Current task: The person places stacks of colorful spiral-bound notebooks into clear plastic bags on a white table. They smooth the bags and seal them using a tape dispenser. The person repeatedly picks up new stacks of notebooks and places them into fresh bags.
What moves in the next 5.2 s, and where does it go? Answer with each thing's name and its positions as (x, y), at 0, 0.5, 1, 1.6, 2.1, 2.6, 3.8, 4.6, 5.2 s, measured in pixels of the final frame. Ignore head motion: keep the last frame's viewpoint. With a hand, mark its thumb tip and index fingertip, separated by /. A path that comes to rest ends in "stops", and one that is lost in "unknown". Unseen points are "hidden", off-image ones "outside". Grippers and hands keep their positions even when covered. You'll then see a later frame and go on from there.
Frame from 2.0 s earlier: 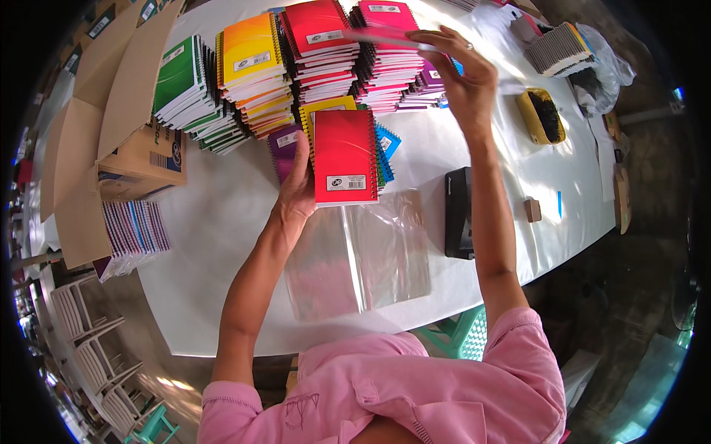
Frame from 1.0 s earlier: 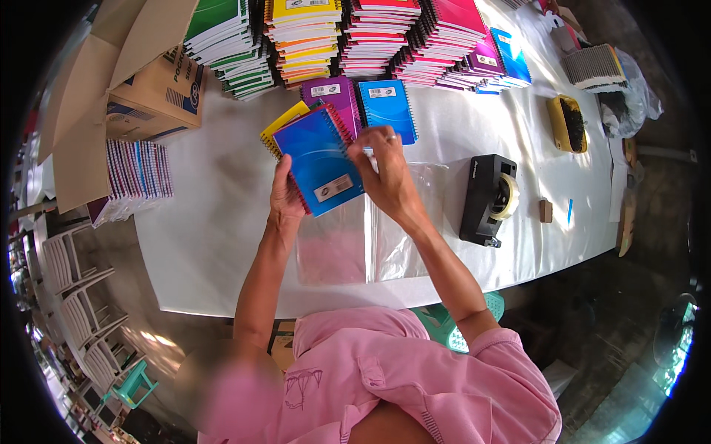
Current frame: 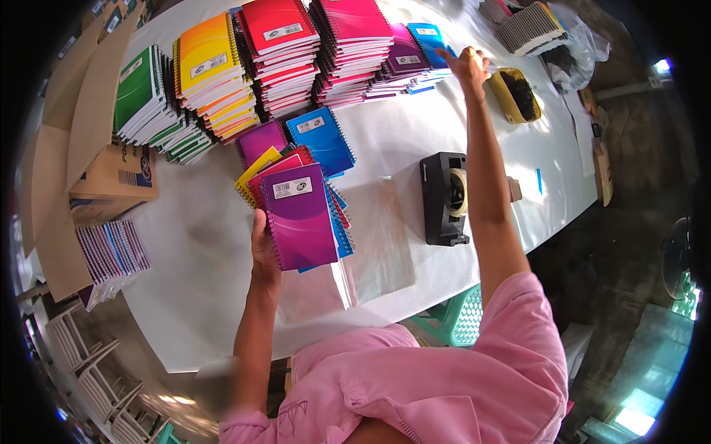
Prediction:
stack of colorful spiral notebooks: (298, 213) (307, 223) (339, 267) (327, 263) (328, 256) (333, 257) (329, 249) (333, 251) (334, 253)
purple spiral notebook: (299, 216) (308, 227) hidden hidden hidden hidden hidden hidden hidden
blue spiral notebook: (431, 44) (435, 111) (354, 287) hidden hidden hidden hidden hidden hidden
left hand: (250, 208)/(284, 188) (270, 217)/(292, 199) (337, 305)/(315, 229) (325, 285)/(286, 228) (318, 274)/(296, 237) (322, 275)/(299, 243) (315, 252)/(302, 238) (318, 260)/(298, 240) (324, 264)/(309, 236)
right hand: (440, 50)/(466, 50) (464, 75)/(452, 55) (347, 292)/(346, 238) (334, 286)/(342, 233) (335, 280)/(341, 232) (339, 275)/(343, 235) (347, 263)/(358, 246) (410, 251)/(417, 247) (382, 277)/(378, 271)

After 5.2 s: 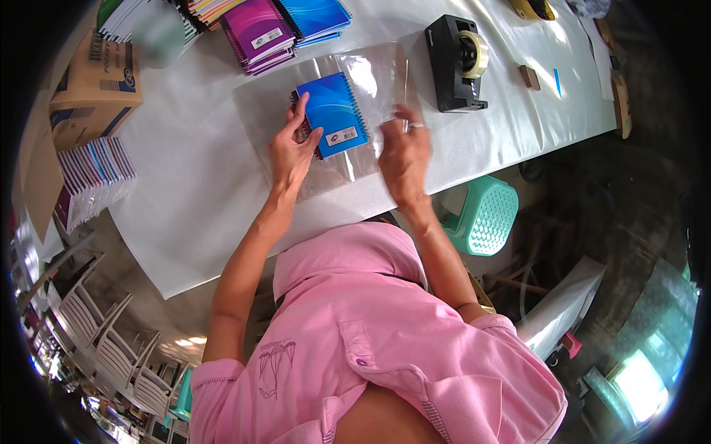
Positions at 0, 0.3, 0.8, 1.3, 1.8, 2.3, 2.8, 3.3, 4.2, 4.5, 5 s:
clear plastic bag: (339, 117) (327, 116) (325, 122) (321, 125) (328, 122) (330, 123) (329, 121) (328, 123) (330, 121) (332, 117) (338, 114)
left hand: (320, 128)/(302, 97) (325, 120)/(311, 100) (316, 119)/(289, 106) (282, 149)/(268, 129) (336, 187)/(333, 153) (279, 65)/(297, 49) (313, 114)/(287, 109) (313, 113)/(289, 112) (310, 126)/(326, 83) (314, 119)/(336, 102) (324, 120)/(342, 101)
right hand: (388, 137)/(383, 128) (340, 157)/(332, 148) (374, 125)/(361, 114) (344, 135)/(331, 127) (322, 144)/(329, 138) (333, 138)/(338, 135) (324, 140)/(330, 136) (324, 150)/(332, 143) (326, 149)/(333, 141) (345, 149)/(336, 139) (363, 141)/(339, 134)

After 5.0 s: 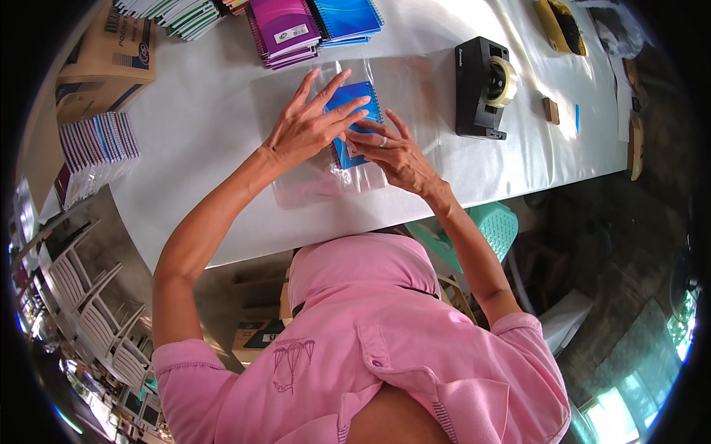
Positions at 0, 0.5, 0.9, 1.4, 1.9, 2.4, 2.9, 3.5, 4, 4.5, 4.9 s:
left hand: (338, 129)/(360, 112) (341, 129)/(363, 113) (343, 123)/(366, 112) (340, 116)/(383, 71) (337, 114)/(389, 70) (335, 114)/(390, 66) (339, 118)/(392, 63) (318, 128)/(363, 78) (331, 123)/(313, 114) (339, 150)/(311, 107) (339, 154)/(344, 130)
right hand: (374, 155)/(351, 146) (393, 147)/(362, 137) (390, 156)/(350, 144) (384, 171)/(346, 170) (493, 140)/(495, 136) (493, 148)/(489, 140) (358, 137)/(369, 127) (357, 136)/(384, 111) (354, 132)/(371, 90) (368, 154)/(383, 98) (372, 162)/(375, 131)

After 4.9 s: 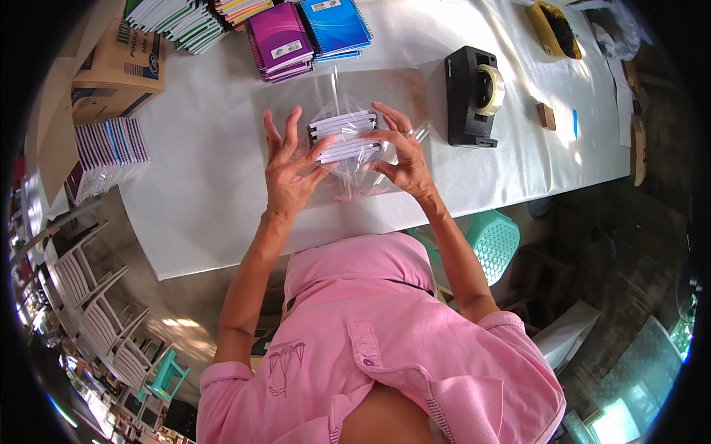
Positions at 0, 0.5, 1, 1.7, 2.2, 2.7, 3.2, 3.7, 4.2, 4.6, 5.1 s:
stack of colorful spiral notebooks: (344, 140) (340, 129) (344, 133) (346, 135) (346, 135) (347, 136) (354, 134) (338, 135) (379, 141) (469, 154) (358, 134)
clear plastic bag: (344, 142) (340, 130) (344, 134) (346, 138) (346, 138) (347, 138) (354, 136) (346, 136) (383, 141) (471, 157) (361, 134)
left hand: (331, 161)/(334, 139) (334, 134)/(327, 102) (324, 155)/(340, 124) (314, 157)/(349, 126) unknown
right hand: (362, 169)/(364, 139) (355, 140)/(356, 121) (360, 134)/(347, 124) (492, 150)/(484, 150) (489, 154)/(482, 160) (418, 150)/(415, 155) (350, 154)/(351, 165) (353, 170)/(342, 132) (384, 167)/(413, 127) (463, 176)/(498, 156) (367, 157)/(385, 110)

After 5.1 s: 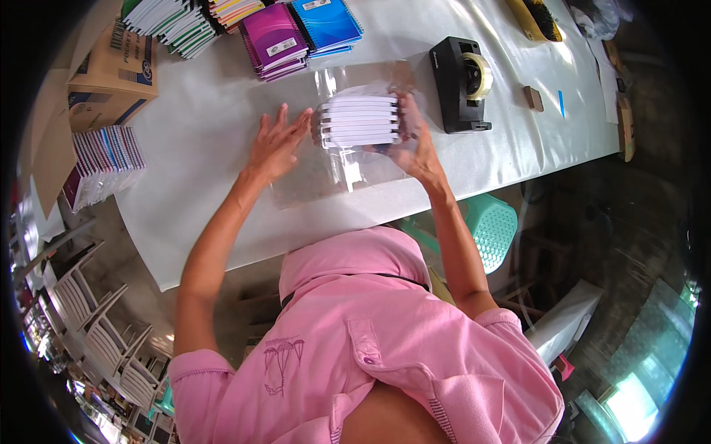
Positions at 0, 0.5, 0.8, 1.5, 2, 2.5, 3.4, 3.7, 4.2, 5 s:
stack of colorful spiral notebooks: (359, 122) (339, 123) (337, 122) (337, 121) (337, 116) (338, 116) (339, 121) (337, 121) (340, 122) (346, 154)
clear plastic bag: (361, 122) (339, 125) (337, 125) (337, 122) (337, 117) (338, 116) (339, 121) (337, 121) (340, 122) (346, 154)
left hand: (286, 149)/(315, 119) (317, 156)/(311, 124) (319, 151)/(322, 126) (318, 155)/(321, 126) (322, 136)/(331, 112) (325, 118)/(332, 92) (305, 142)/(342, 114) (305, 140)/(340, 113) (308, 141)/(340, 113) (329, 130)/(341, 106)
right hand: (369, 143)/(383, 98) (368, 149)/(373, 106) (358, 152)/(358, 122) (356, 161)/(352, 115) (345, 133)/(352, 118) (344, 118)/(346, 95) (488, 117)/(485, 120) (496, 129)/(485, 124) (391, 137)/(384, 144) (371, 144)/(357, 151)

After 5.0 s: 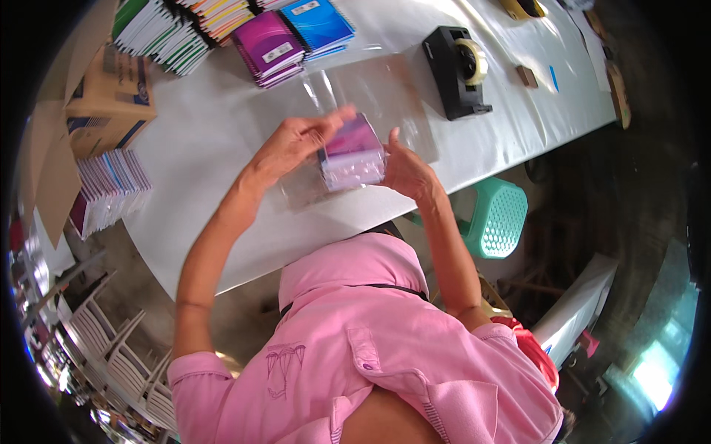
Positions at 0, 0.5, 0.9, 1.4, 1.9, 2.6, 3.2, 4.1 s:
stack of colorful spiral notebooks: (351, 153) (198, 154) (65, 182) (77, 209) stops
clear plastic bag: (351, 153) (197, 155) (64, 185) (77, 211) stops
left hand: (332, 129)/(340, 105) (332, 163)/(326, 148) (334, 160)/(321, 140) (331, 162)/(314, 137) (342, 175)/(335, 144) (350, 167)/(354, 132) (364, 157)/(383, 130) (392, 143)/(405, 102)
right hand: (375, 139)/(361, 149) (188, 151)/(209, 125) (53, 176)/(65, 158) (74, 191)/(75, 182) (385, 124)/(381, 107) outside (479, 138)/(477, 122) (445, 111)/(475, 98)

